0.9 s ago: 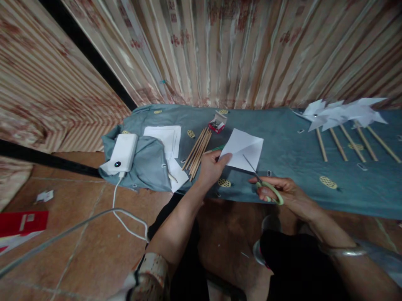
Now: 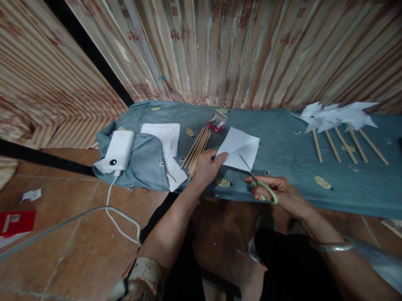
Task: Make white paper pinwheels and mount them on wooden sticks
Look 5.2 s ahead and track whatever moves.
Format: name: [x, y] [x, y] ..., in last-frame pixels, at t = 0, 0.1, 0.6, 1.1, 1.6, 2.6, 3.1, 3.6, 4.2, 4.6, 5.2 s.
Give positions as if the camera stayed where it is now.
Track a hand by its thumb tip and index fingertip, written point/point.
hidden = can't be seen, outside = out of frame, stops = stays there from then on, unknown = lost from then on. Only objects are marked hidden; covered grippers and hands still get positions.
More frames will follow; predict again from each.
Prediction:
white paper square: [239, 149] [239, 149] [241, 150] [241, 149] [241, 150] [251, 170] [250, 149] [244, 148] [229, 143] stops
green-handled scissors: [255, 181] [255, 180] [257, 180] [258, 180] [258, 180] [289, 156] [277, 154] [269, 160] [258, 167] [248, 179] [247, 178]
left hand: [228, 154]/[221, 166] [229, 154]/[221, 165] [231, 154]/[223, 165] [231, 154]/[224, 165] [231, 154]/[223, 166] [244, 172]/[237, 175] [247, 159]/[247, 158] [251, 164]/[245, 160] [236, 152]/[229, 146] [232, 147]/[225, 143] [233, 149]/[225, 144]
right hand: [254, 189]/[244, 183] [255, 189]/[244, 182] [256, 190]/[246, 182] [257, 189]/[247, 182] [257, 189]/[248, 183] [272, 168]/[274, 156] [259, 161]/[265, 153] unknown

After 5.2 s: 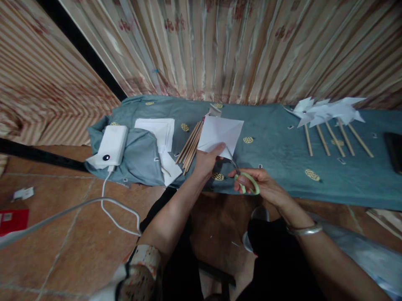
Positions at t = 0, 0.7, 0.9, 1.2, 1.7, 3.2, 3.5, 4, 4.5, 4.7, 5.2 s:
left hand: [226, 144]/[218, 139] [226, 144]/[218, 138] [227, 143]/[218, 137] [227, 144]/[219, 138] [226, 144]/[220, 139] [230, 151]/[225, 147] stops

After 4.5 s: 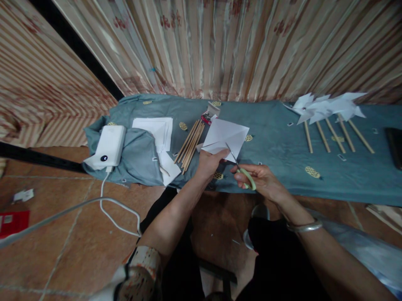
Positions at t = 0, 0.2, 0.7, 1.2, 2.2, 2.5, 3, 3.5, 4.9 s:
white paper square: [225, 139] [225, 139] [224, 139] [222, 138] [235, 157] [237, 126] [221, 131] [228, 130] [240, 136]
green-handled scissors: [239, 168] [239, 168] [238, 168] [238, 171] [266, 139] [275, 125] [259, 136] hidden [257, 179]
left hand: [231, 150]/[226, 147] [231, 150]/[225, 147] [230, 150]/[224, 147] [228, 148]/[222, 144] [230, 164]/[226, 164] [238, 143]/[232, 146] [221, 134]/[215, 130] [227, 132]/[221, 129] [237, 136]/[230, 136]
right hand: [233, 176]/[230, 174] [233, 176]/[230, 174] [232, 177]/[230, 174] [233, 181]/[230, 178] [251, 155]/[253, 143] [255, 127]/[255, 128] [250, 134]/[242, 141] unknown

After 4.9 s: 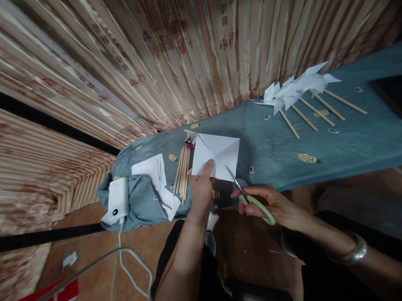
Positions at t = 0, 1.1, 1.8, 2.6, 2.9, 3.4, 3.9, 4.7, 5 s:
white paper square: [216, 156] [214, 157] [220, 158] [222, 159] [221, 160] [221, 160] [220, 159] [236, 160] [248, 161]
green-handled scissors: [244, 194] [241, 193] [242, 192] [243, 191] [243, 191] [243, 191] [243, 192] [283, 145] [279, 152]
left hand: [212, 160]/[210, 157] [210, 160]/[208, 158] [215, 160]/[213, 161] [218, 161]/[216, 160] [218, 162]/[217, 161] [217, 163]/[215, 162] [218, 163]/[215, 161] [230, 159]/[228, 156] unknown
right hand: [241, 210]/[232, 202] [238, 210]/[234, 204] [238, 206]/[234, 201] [238, 204]/[236, 201] [238, 204]/[236, 201] [237, 205]/[236, 202] [238, 207]/[235, 203] [270, 155]/[266, 151] [267, 168]/[267, 154]

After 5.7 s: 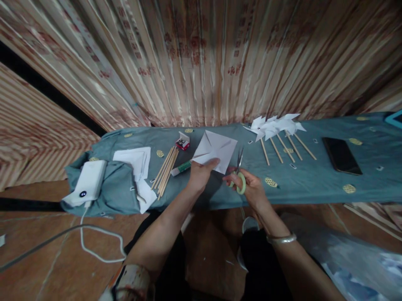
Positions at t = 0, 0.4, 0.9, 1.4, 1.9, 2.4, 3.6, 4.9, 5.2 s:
white paper square: [215, 151] [201, 153] [205, 156] [205, 158] [207, 158] [207, 159] [204, 160] [209, 163] [209, 163]
green-handled scissors: [238, 171] [223, 188] stops
left hand: [222, 159]/[216, 150] [213, 158]/[206, 147] [216, 162]/[210, 150] [217, 163]/[210, 150] [217, 164]/[213, 157] [216, 165]/[213, 160] [214, 166]/[211, 163] [217, 171]/[213, 172] [218, 171]/[213, 174]
right hand: [229, 176]/[228, 174] [220, 198]/[216, 196] [220, 197]/[216, 196] [222, 198]/[216, 195] [222, 198]/[216, 196] [221, 199]/[217, 196] stops

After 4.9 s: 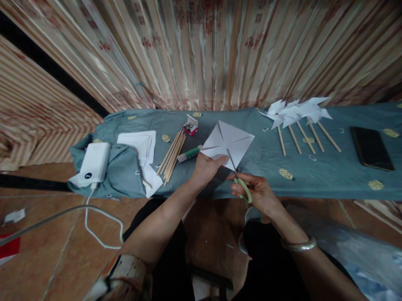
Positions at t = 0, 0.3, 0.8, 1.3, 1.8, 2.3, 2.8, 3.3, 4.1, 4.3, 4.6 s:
white paper square: [227, 145] [226, 146] [223, 148] [217, 145] [221, 164] [213, 171] [198, 174] stops
green-handled scissors: [237, 176] [237, 177] [236, 177] [236, 182] [256, 168] [249, 160] [245, 159] [244, 159] [234, 162] stops
green and white glue stick: [192, 153] [192, 153] [192, 153] [192, 153] [192, 153] [192, 153] [190, 155] [192, 153] [211, 153] [217, 154] [227, 151]
translucent glue stick cap: [182, 158] [182, 158] [182, 158] [182, 158] [182, 158] [182, 158] [182, 158] [183, 158] [198, 160] [201, 160] [190, 154]
left hand: [229, 157]/[223, 159] [229, 158]/[224, 161] [229, 157]/[224, 158] [223, 154]/[221, 152] [223, 169]/[221, 168] [215, 173]/[213, 158] [188, 159]/[192, 156] [188, 157]/[190, 150] [206, 162]/[207, 154] [208, 162]/[206, 156] [195, 157]/[198, 150]
right hand: [230, 185]/[227, 183] [229, 187]/[228, 182] [227, 188]/[229, 183] [228, 190]/[229, 187] [255, 174]/[263, 164] [252, 165]/[260, 159] [245, 161]/[252, 162] [246, 160]/[252, 160] [208, 157]/[209, 157] [211, 154]/[213, 155] [227, 145]/[227, 152]

